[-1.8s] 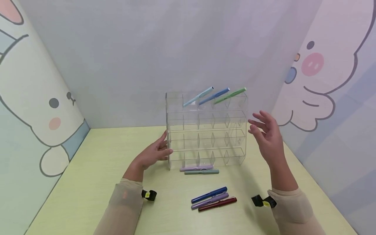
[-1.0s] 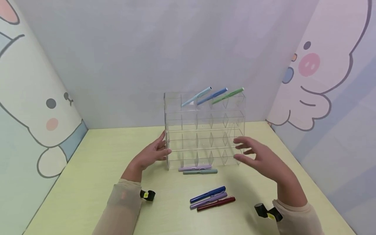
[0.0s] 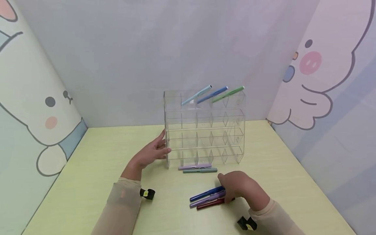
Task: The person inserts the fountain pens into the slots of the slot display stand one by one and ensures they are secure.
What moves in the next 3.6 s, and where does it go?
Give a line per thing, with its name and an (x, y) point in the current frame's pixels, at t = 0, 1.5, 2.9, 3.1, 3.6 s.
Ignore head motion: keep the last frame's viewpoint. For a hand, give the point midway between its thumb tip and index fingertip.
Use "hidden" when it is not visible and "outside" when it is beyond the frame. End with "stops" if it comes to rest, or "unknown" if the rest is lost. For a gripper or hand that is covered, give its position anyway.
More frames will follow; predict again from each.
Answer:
dark red fountain pen: (216, 203) (215, 188) (217, 157) (214, 158) (219, 146)
right hand: (227, 197) (225, 186) (228, 150) (226, 153) (228, 139)

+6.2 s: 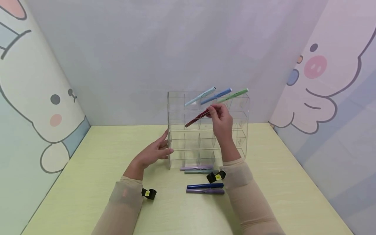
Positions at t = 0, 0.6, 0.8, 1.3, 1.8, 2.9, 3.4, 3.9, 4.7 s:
right hand: (210, 107) (211, 110) (211, 109) (219, 109) (230, 123) (217, 183) (218, 186) (218, 185) (218, 181)

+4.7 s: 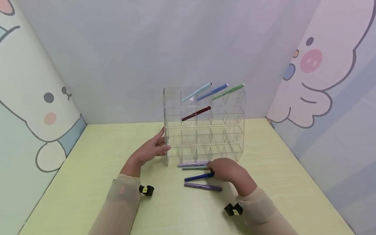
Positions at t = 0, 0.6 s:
dark blue fountain pen: (202, 176) (214, 164)
right hand: (216, 177) (216, 162)

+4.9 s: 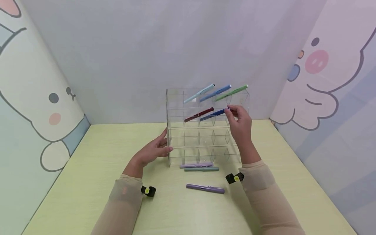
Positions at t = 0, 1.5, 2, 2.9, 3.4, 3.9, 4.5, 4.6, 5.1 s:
purple fountain pen: (206, 189) (206, 189) (206, 189) (206, 189) (206, 189) (205, 188) (203, 180) (203, 180) (211, 159)
right hand: (228, 108) (240, 110) (254, 114) (221, 160) (217, 187) (215, 190) (212, 182) (211, 179) (213, 157)

